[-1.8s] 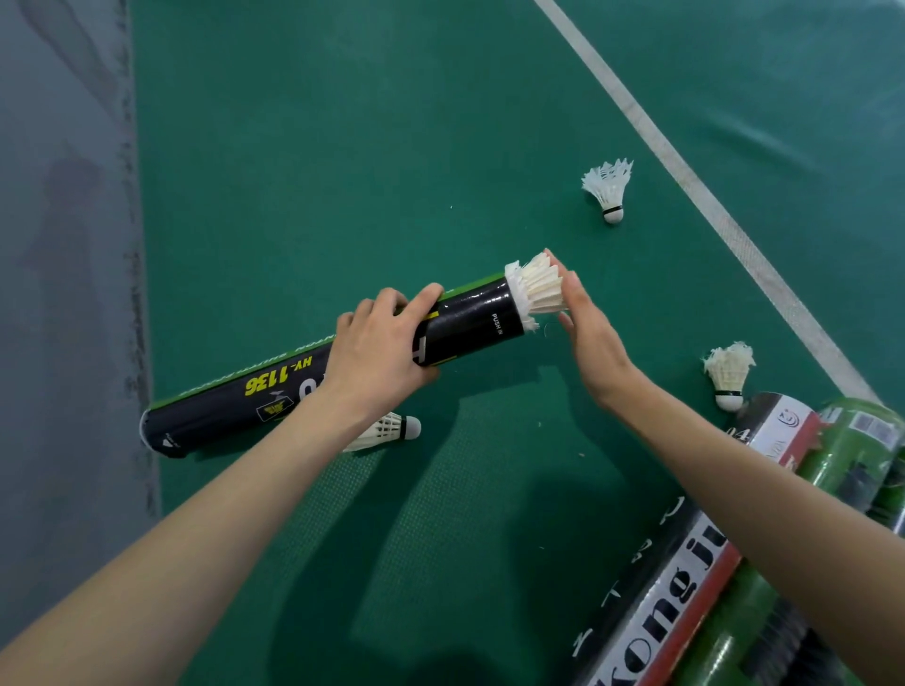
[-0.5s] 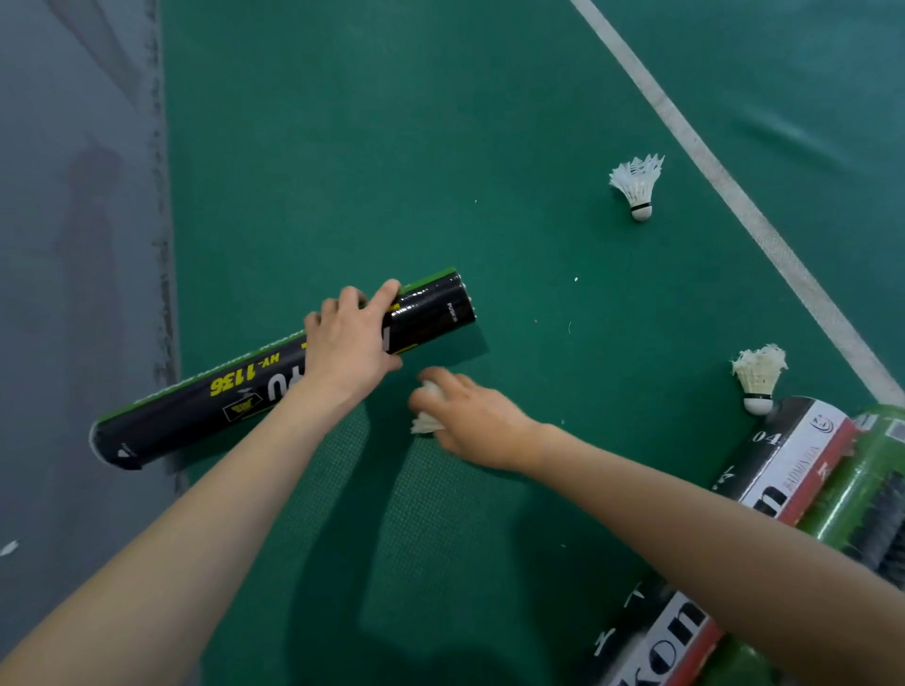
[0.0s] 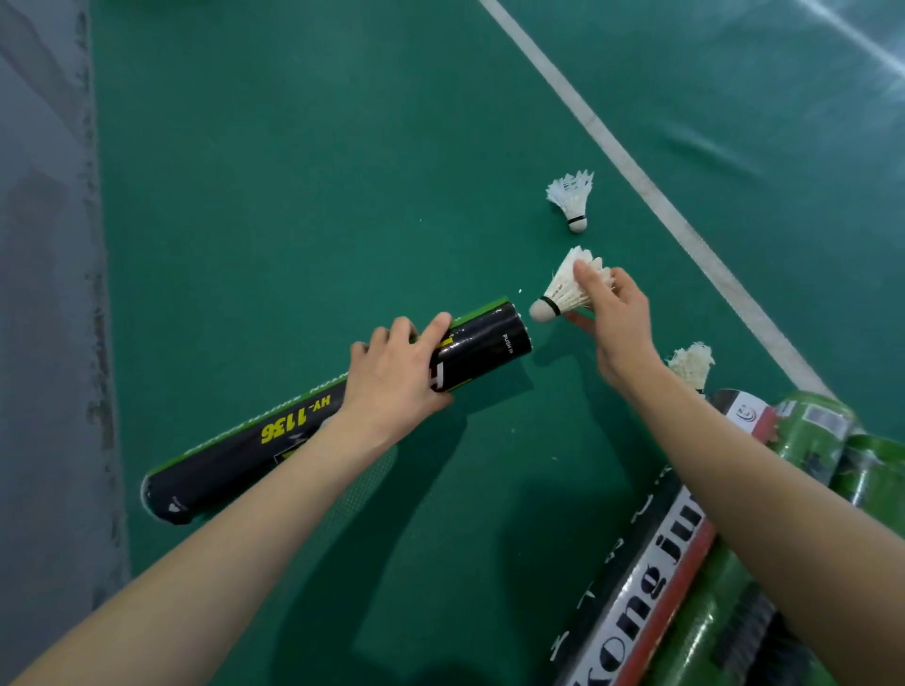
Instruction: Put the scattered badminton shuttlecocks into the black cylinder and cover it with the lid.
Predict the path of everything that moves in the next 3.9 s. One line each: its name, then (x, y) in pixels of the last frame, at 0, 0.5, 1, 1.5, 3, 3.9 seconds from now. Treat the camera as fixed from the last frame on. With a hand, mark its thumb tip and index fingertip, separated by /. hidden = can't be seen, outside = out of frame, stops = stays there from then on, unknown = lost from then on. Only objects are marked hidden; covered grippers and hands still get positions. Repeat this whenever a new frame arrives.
black shuttlecock tube: (339, 410) (391, 391) (431, 317) (426, 321) (424, 411) (409, 438)
white shuttlecock: (570, 284) (557, 268) hidden hidden hidden hidden
white shuttlecock: (573, 199) (573, 199) (573, 199) (559, 201) (631, 327) (603, 377)
white shuttlecock: (692, 368) (692, 368) (692, 368) (692, 368) (692, 368) (651, 359)
left hand: (451, 388)/(443, 311) (511, 359)/(475, 280) (504, 299)/(465, 242) (498, 297)/(465, 244) (544, 415)/(543, 322) (540, 433)/(533, 351)
right hand: (571, 266)/(583, 288) (587, 254)/(541, 259) (582, 231)/(603, 201) (572, 217)/(569, 180) (643, 343)/(627, 297) (656, 351)/(651, 332)

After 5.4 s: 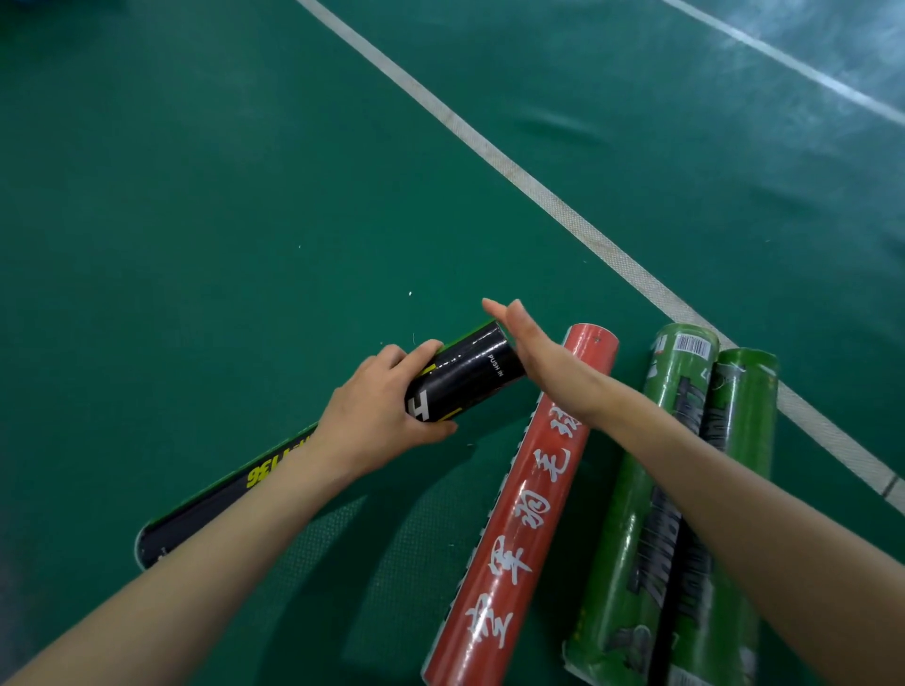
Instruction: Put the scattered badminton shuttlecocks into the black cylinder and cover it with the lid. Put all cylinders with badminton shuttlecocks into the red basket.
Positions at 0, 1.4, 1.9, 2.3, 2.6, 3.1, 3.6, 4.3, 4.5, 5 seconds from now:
black shuttlecock tube: (332, 446) (164, 645) outside outside outside outside outside outside outside (772, 576)
white plastic lid: hidden outside outside outside outside (570, 633) (661, 640) (697, 643) (728, 639) outside
left hand: (458, 424)/(443, 338) (351, 573)/(327, 486) outside/(283, 668) outside/(303, 641) outside/(302, 620) outside/(425, 640) outside/(522, 601) outside/(550, 592) outside/(575, 585) outside
right hand: (507, 294)/(462, 319) outside/(382, 677) outside outside (467, 683)/(476, 673) (558, 616)/(539, 606) (671, 649)/(626, 565) (658, 653)/(665, 577) (685, 642)/(671, 587) outside

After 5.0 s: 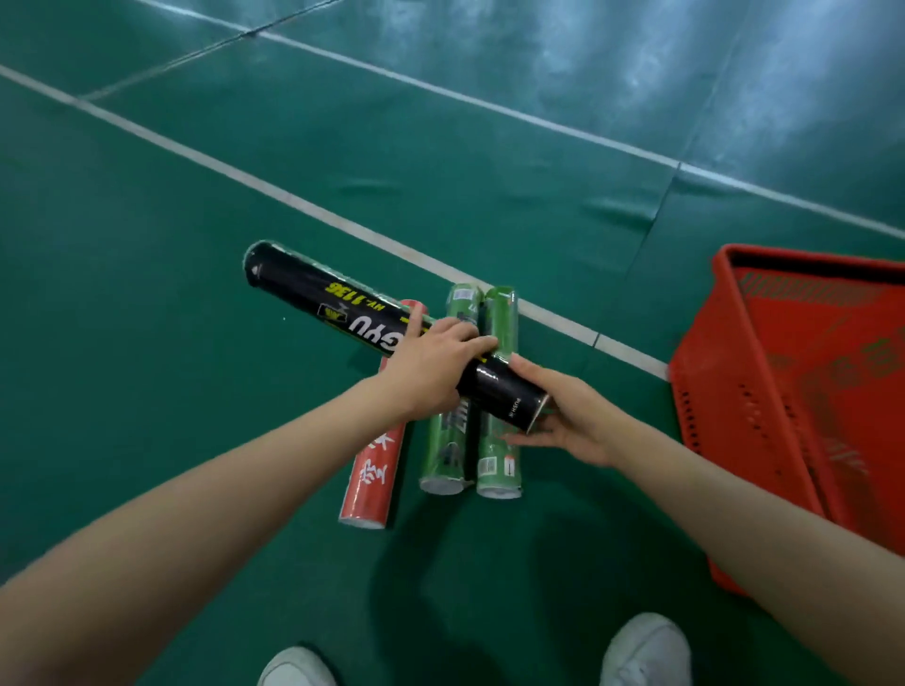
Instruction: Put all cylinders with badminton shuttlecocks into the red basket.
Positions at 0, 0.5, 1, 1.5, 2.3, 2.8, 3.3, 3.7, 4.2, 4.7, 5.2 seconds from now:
black shuttlecock tube: (396, 334) (512, 277) (498, 333) (474, 365) (744, 306) (862, 408) (808, 408) (799, 393) (829, 441) (753, 467) (751, 474)
white plastic lid: (540, 413) (591, 407) (492, 454) (472, 483) (721, 481) (891, 588) (825, 545) (776, 508) (772, 549) (710, 563) (733, 567)
green shuttlecock tube: (499, 396) (499, 396) (499, 396) (512, 386) (870, 300) outside (887, 456) (877, 469) (881, 507) (853, 520) (853, 514)
red plastic basket: (813, 417) (813, 417) (813, 417) (813, 417) (813, 417) (813, 417) outside (887, 471) (839, 478) (807, 473) (807, 473)
left hand: (463, 382)/(499, 332) (576, 307)/(571, 326) (528, 382)/(488, 369) (509, 401)/(473, 393) (814, 364)/(719, 357) outside/(821, 435) outside/(786, 441) (840, 433)/(794, 441) (867, 487)/(784, 446) (764, 508)/(721, 446) (788, 400)/(785, 391)
right hand: (505, 364)/(499, 382) (580, 356)/(579, 353) (546, 402)/(550, 407) (512, 443)/(526, 440) outside outside outside/(895, 504) (902, 518)/(896, 515) (897, 550)/outside (835, 581)/outside (809, 390)/(820, 377)

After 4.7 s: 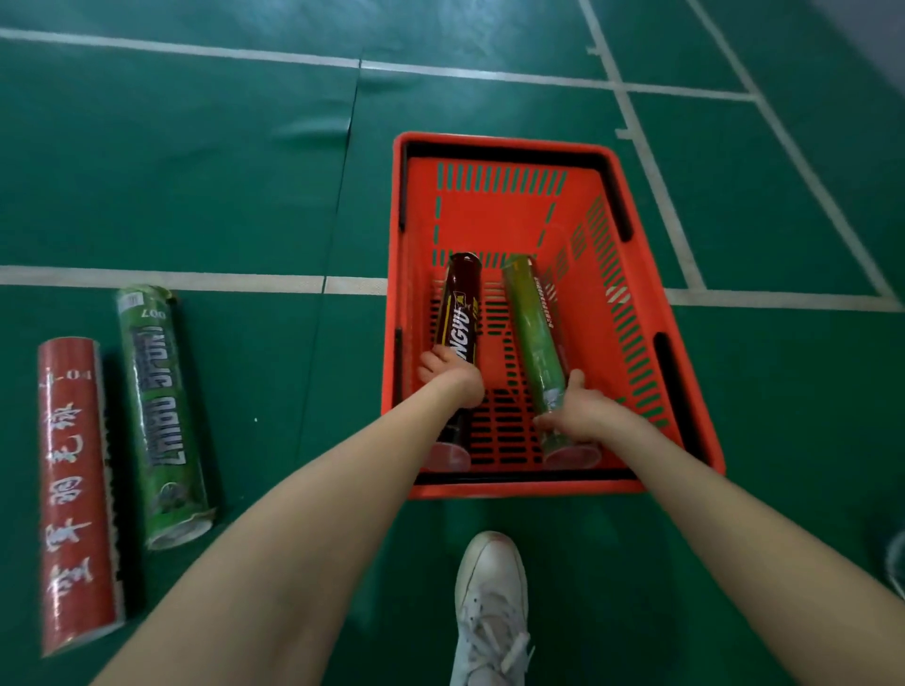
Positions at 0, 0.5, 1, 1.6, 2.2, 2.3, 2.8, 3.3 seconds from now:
red shuttlecock tube: (76, 488) (76, 488) (33, 500) (61, 485) (79, 292) (135, 260) (420, 251) (466, 307)
green shuttlecock tube with silver lettering: (163, 413) (163, 413) (163, 413) (145, 414) (231, 212) (302, 191) (521, 277) (519, 341)
left hand: (473, 385)/(429, 347) (383, 301)/(389, 291) (82, 486)/(54, 452) (105, 520)/(64, 512) (122, 316)/(115, 322) (181, 282)/(175, 291) (465, 276)/(419, 275) (498, 315)/(432, 307)
right hand: (533, 418)/(579, 372) (396, 283)/(413, 263) (169, 423)/(203, 372) (121, 483)/(185, 426) (215, 288)/(262, 222) (281, 262)/(340, 199) (510, 349)/(558, 287) (499, 372)/(537, 332)

